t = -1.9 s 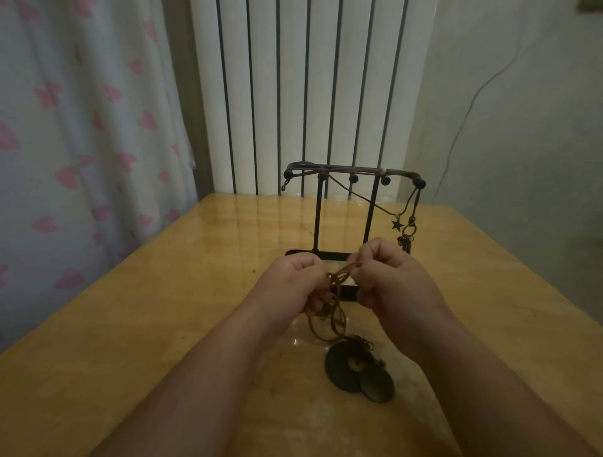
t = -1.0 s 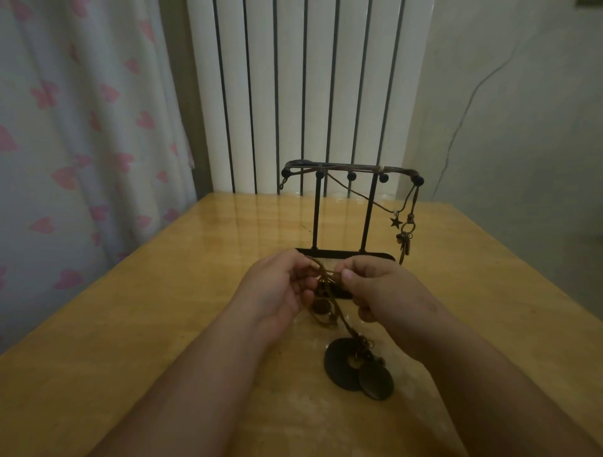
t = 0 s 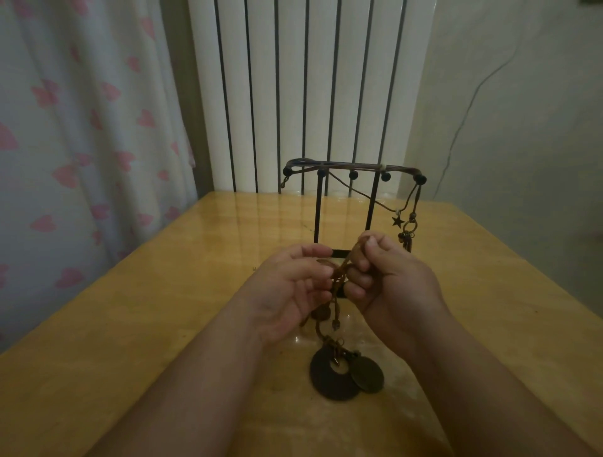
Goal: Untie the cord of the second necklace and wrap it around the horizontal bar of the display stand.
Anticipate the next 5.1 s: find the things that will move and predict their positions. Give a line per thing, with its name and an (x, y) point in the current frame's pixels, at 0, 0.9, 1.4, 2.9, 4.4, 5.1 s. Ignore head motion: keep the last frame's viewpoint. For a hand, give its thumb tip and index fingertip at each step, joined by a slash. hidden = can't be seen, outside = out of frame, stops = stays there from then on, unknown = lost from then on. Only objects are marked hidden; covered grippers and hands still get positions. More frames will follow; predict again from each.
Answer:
left hand: (332, 274)/(336, 252) (305, 253)/(312, 250) (305, 247)/(309, 251) (330, 268)/(337, 276) (314, 264)/(326, 271) (321, 258)/(333, 255)
right hand: (363, 241)/(352, 240) (363, 243)/(359, 275) (385, 235)/(372, 247) (338, 272)/(336, 237) (382, 234)/(368, 234) (333, 279)/(324, 262)

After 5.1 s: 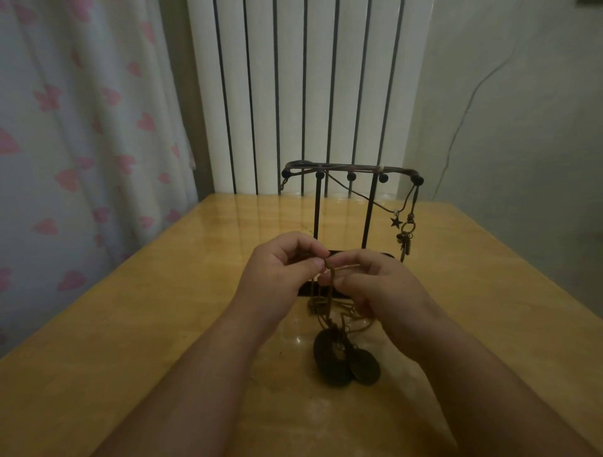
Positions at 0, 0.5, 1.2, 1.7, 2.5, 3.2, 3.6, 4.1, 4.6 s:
brown cord necklace with dark disc pendants: (338, 339) (386, 338) (377, 342) (377, 342) (378, 337) (381, 336) (377, 334) (381, 335) (374, 335)
left hand: (320, 259)/(331, 256) (305, 249)/(308, 253) (317, 269)/(328, 273) (340, 271)/(342, 271) (345, 271)/(352, 273) (333, 268)/(343, 265) (341, 267)/(343, 267) (342, 266)/(345, 267) (337, 259)/(346, 255)
right hand: (332, 280)/(322, 263) (382, 263)/(370, 264) (342, 272)/(331, 270) (343, 269)/(333, 275) (343, 271)/(336, 292) (349, 262)/(340, 267) (345, 265)/(342, 269) (350, 264)/(343, 270) (347, 263)/(337, 275)

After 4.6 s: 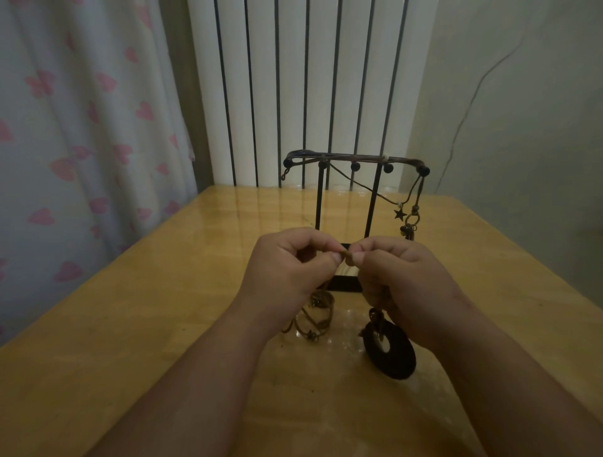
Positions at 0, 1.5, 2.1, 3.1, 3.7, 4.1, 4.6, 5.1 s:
brown cord necklace with dark disc pendants: (379, 328) (352, 329) (348, 334) (345, 334) (344, 329) (342, 334) (344, 333) (347, 325)
left hand: (341, 250)/(350, 246) (331, 249)/(341, 250) (339, 275)/(343, 280) (337, 272)/(342, 279) (332, 257)/(339, 266) (335, 263)/(334, 272) (334, 262)/(337, 268) (331, 260)/(338, 271)
right hand: (351, 254)/(341, 267) (341, 252)/(334, 246) (334, 285)/(342, 281) (335, 280)/(339, 282) (340, 260)/(336, 258) (335, 270)/(333, 272) (336, 265)/(336, 268) (343, 259)/(338, 262)

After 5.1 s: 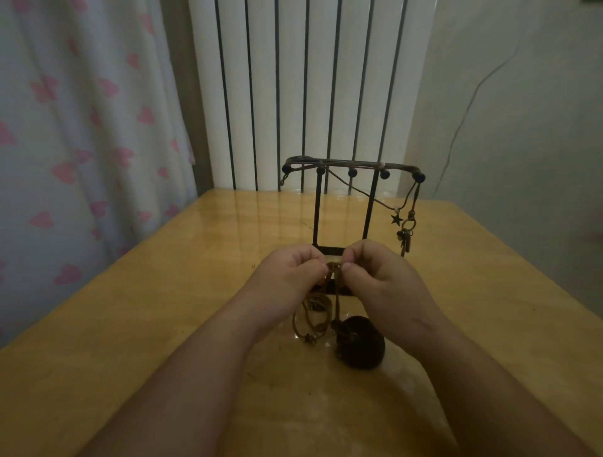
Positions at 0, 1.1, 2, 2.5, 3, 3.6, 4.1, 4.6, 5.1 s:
brown cord necklace with dark disc pendants: (343, 329) (342, 327) (320, 305) (322, 317) (324, 310) (322, 309) (325, 318) (325, 302) (308, 309)
left hand: (327, 264)/(334, 276) (327, 262)/(332, 272) (301, 250)/(309, 251) (335, 284)/(341, 269) (307, 270)/(321, 260) (294, 268)/(308, 250) (307, 258)/(321, 251) (290, 248)/(299, 240) (287, 253)/(296, 244)
right hand: (340, 264)/(334, 267) (342, 264)/(341, 245) (356, 265)/(356, 274) (355, 251)/(339, 258) (361, 264)/(364, 268) (356, 251)/(345, 271) (312, 286)/(323, 267) (360, 254)/(353, 259) (382, 239)/(368, 244)

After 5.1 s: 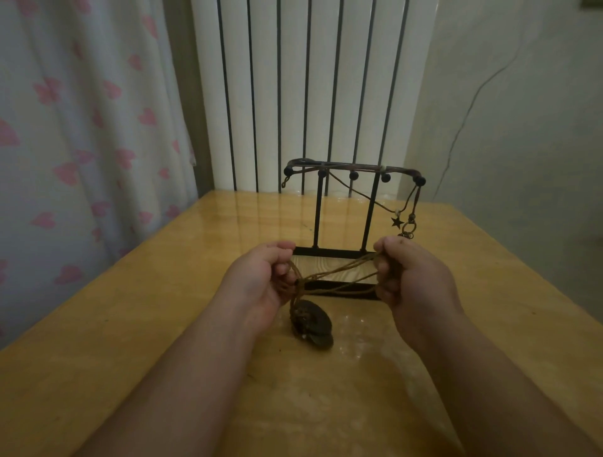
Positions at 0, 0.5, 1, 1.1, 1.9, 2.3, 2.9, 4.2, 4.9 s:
brown cord necklace with dark disc pendants: (309, 311) (312, 313) (318, 314) (320, 315) (334, 322) (333, 327) (334, 329) (339, 330) (339, 326)
left hand: (288, 255)/(298, 246) (325, 267)/(331, 266) (321, 265)/(328, 270) (327, 269)/(331, 272) (327, 272)/(335, 289) (325, 271)/(326, 291) (319, 270)/(318, 285) (317, 248)/(341, 251) (303, 256)/(315, 262)
right hand: (384, 242)/(369, 246) (395, 235)/(378, 229) (372, 257)/(362, 268) (371, 252)/(360, 258) (371, 247)/(361, 254) (334, 271)/(323, 259) (322, 284)/(315, 271) (353, 271)/(338, 269) (378, 244)/(366, 258)

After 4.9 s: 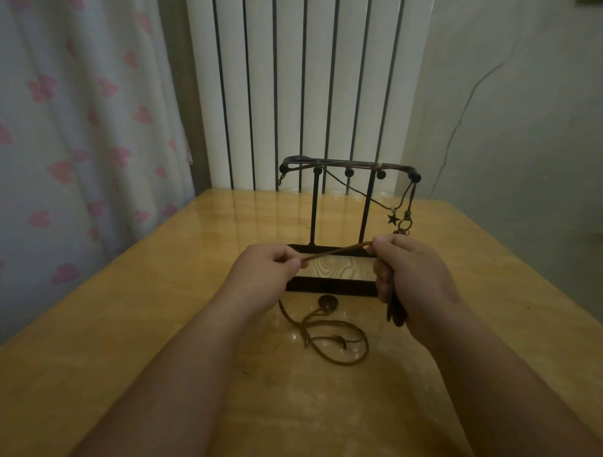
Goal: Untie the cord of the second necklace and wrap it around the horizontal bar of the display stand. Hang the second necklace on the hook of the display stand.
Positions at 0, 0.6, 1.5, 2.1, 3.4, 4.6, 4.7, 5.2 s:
brown cord necklace with dark disc pendants: (334, 322) (341, 314) (311, 304) (311, 303) (350, 312) (310, 296) stops
left hand: (299, 254)/(311, 259) (311, 259)/(327, 254) (263, 225)/(271, 230) (269, 255)/(262, 236) (349, 292)/(355, 300) (294, 225)/(308, 240) (298, 229)/(303, 249) (299, 202)/(304, 192)
right hand: (373, 240)/(361, 254) (386, 242)/(384, 230) (386, 231)/(383, 253) (381, 236)/(365, 232) (390, 239)/(374, 236) (352, 224)/(343, 240) (361, 203)/(350, 215) (371, 177)/(359, 183)

